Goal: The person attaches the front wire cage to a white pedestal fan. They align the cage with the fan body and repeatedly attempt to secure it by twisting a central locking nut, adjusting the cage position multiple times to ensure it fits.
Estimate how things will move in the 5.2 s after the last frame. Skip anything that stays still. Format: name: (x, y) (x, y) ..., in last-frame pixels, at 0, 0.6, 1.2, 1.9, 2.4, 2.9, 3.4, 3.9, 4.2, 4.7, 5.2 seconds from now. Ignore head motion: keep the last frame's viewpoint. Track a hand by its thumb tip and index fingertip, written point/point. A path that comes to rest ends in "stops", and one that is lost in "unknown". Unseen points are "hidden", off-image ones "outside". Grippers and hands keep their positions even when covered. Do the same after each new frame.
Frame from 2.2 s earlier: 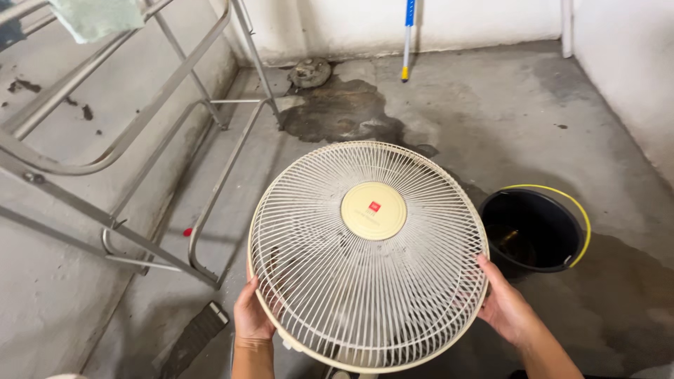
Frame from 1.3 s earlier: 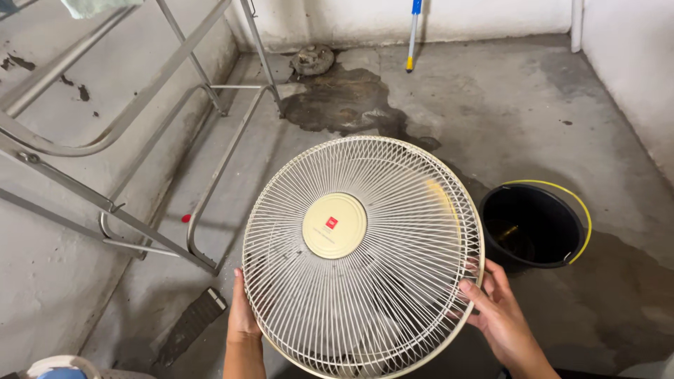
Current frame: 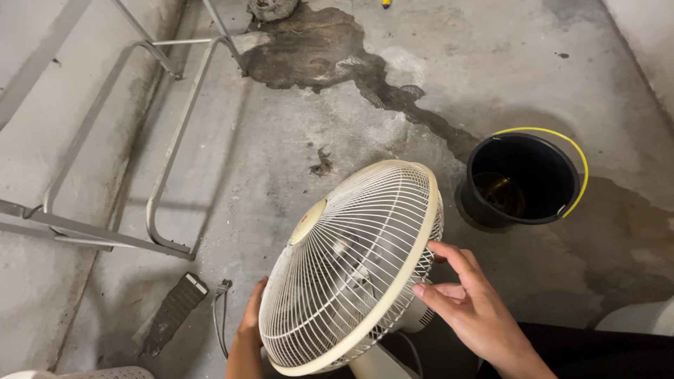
white electric fan with wire cage: (356, 276) (336, 273) (340, 292) (345, 301) (337, 299) (333, 301) (323, 295) (312, 296) (308, 292) (298, 288) (298, 297)
left hand: (264, 281)/(284, 281) (257, 272)/(284, 272) (329, 299)/(284, 240) (321, 326)/(290, 255) (357, 344)/(322, 262) (361, 331)/(323, 255) (363, 301)/(331, 229) (319, 342)/(293, 273) (315, 344)/(289, 273) (316, 335)/(298, 269) (310, 329)/(299, 265)
right hand: (415, 282)/(425, 241) (356, 338)/(360, 281) (301, 361)/(296, 322) (390, 249)/(382, 243) (382, 216)/(380, 215) (392, 208)/(384, 201) (397, 227)/(382, 208) (384, 253)/(344, 227) (384, 252)/(343, 228) (376, 250)/(333, 236) (380, 248)/(340, 231)

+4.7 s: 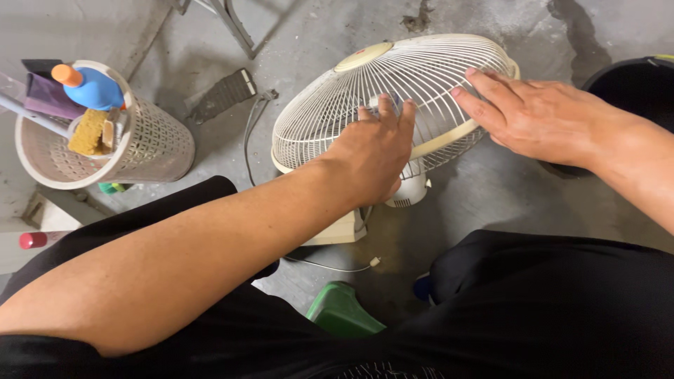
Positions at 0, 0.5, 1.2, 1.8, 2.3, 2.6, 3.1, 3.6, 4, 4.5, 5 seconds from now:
white electric fan with wire cage: (390, 126) (383, 136) (381, 129) (368, 132) (389, 127) (407, 128) (404, 136) (413, 132) (413, 132) (409, 127) (410, 123)
left hand: (388, 179)/(405, 103) (386, 170)/(408, 98) (358, 153)/(386, 96) (367, 157)/(390, 99) (330, 150)/(344, 67) (345, 130)/(365, 65) (349, 81)/(347, 39) (338, 99)/(343, 95) (337, 90)/(342, 93) (342, 90)/(348, 88) (346, 93)/(350, 92)
right hand: (495, 124)/(459, 85) (498, 126)/(466, 85) (479, 139)/(486, 92) (440, 152)/(421, 90) (491, 144)/(483, 82) (534, 147)/(536, 73) (462, 161)/(469, 88) (485, 161)/(493, 82) (482, 161)/(483, 81) (464, 150)/(480, 69) (479, 150)/(483, 67)

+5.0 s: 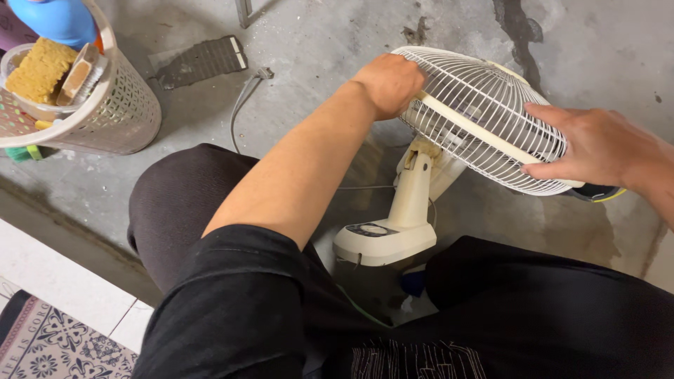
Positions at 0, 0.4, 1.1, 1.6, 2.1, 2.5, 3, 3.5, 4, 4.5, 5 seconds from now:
white electric fan with wire cage: (463, 139) (465, 138) (465, 143) (471, 147) (470, 143) (472, 143) (476, 144) (477, 143) (484, 136) (484, 132) (483, 130)
left hand: (403, 93)/(402, 94) (402, 95)/(417, 73) (395, 90)/(408, 74) (391, 95)/(403, 105) (413, 89)/(416, 99) (413, 94)/(420, 100) (430, 89)/(433, 102) (443, 87)/(442, 104) (448, 76)/(452, 87) (454, 82)/(448, 82) (452, 86)/(444, 84)
right hand: (531, 175)/(536, 110) (534, 175)/(538, 106) (534, 176)/(541, 105) (538, 180)/(546, 110) (540, 180)/(552, 114) (545, 182)/(559, 114) (558, 189)/(572, 122) (538, 179)/(561, 113) (536, 169)/(557, 108) (534, 170)/(559, 107) (532, 171)/(554, 108)

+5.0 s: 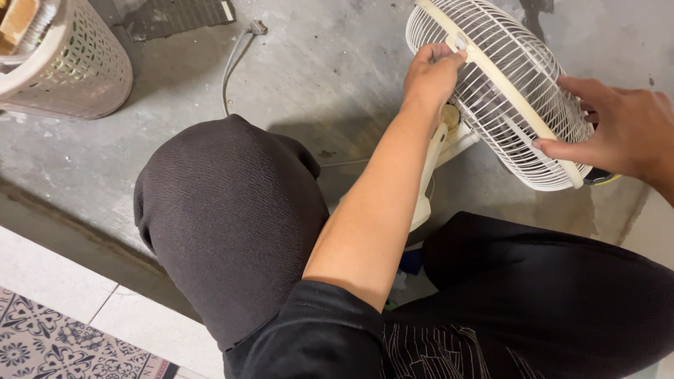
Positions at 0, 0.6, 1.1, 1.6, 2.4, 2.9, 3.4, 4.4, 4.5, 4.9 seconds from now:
white electric fan with wire cage: (491, 105) (502, 110) (499, 107) (501, 104) (499, 106) (477, 106) (476, 87) (449, 85) (449, 86) (438, 88)
left hand: (463, 54)/(453, 53) (492, 77)/(479, 73) (496, 83)/(483, 79) (491, 85)/(480, 82) (482, 78)/(474, 80) (432, 58)/(429, 61) (452, 53)/(396, 30) (327, 25)/(327, 29) (322, 26)/(324, 27) (302, 26)/(298, 29)
right hand: (540, 150)/(567, 84) (530, 120)/(574, 67) (532, 129)/(555, 52) (523, 121)/(526, 49) (525, 103)/(541, 54) (555, 130)/(572, 88) (552, 93)/(544, 59) (574, 100)/(571, 82) (571, 101)/(567, 82) (573, 99)/(563, 86)

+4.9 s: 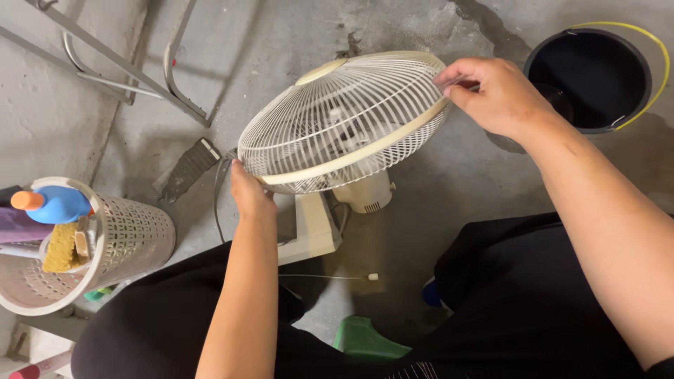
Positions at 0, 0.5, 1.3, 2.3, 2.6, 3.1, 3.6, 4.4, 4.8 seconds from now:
white electric fan with wire cage: (339, 145) (336, 145) (342, 146) (339, 153) (338, 153) (337, 145) (334, 143) (307, 155) (316, 160)
left hand: (234, 163)/(245, 158) (303, 141)/(271, 117) (375, 153)/(341, 93) (388, 151)/(353, 97) (381, 153)/(348, 98) (367, 156)/(344, 106) (342, 175)/(333, 167) (353, 165)/(328, 153) (324, 173)/(340, 156)
right hand: (450, 90)/(439, 81) (432, 103)/(438, 92) (414, 121)/(415, 112) (399, 144)/(411, 133) (398, 147)/(407, 133) (410, 119)/(391, 77) (363, 159)/(339, 92) (359, 164)/(300, 108) (363, 164)/(323, 91)

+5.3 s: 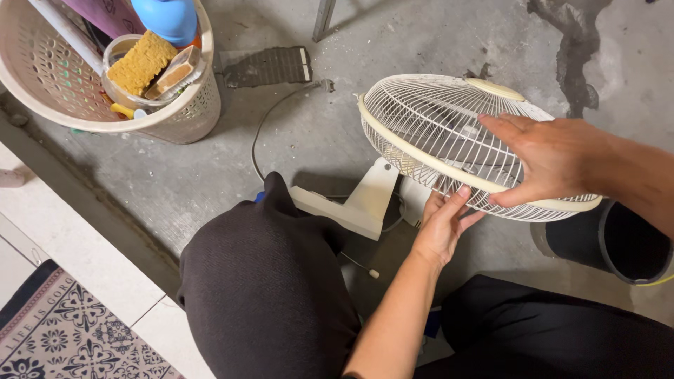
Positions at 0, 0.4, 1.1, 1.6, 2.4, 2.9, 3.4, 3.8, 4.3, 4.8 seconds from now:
white electric fan with wire cage: (451, 160) (450, 160) (452, 165) (451, 165) (466, 161) (506, 172) (515, 181) (511, 190) (507, 189) (509, 197)
left hand: (465, 188)/(460, 172) (471, 188)/(421, 175) (464, 183)/(421, 171) (459, 184)/(416, 170) (470, 185)/(436, 161) (509, 196)/(500, 177) (524, 175)/(467, 153) (536, 199)/(480, 161) (525, 206)/(484, 161) (528, 238)/(487, 181)
right hand: (501, 204)/(493, 117) (508, 197)/(494, 111) (482, 201)/(483, 107) (481, 193)/(480, 104) (546, 154)/(550, 116) (626, 187)/(611, 160) (637, 219)/(622, 192) (621, 231)/(592, 219) (589, 255)/(580, 247) (559, 189)/(594, 158)

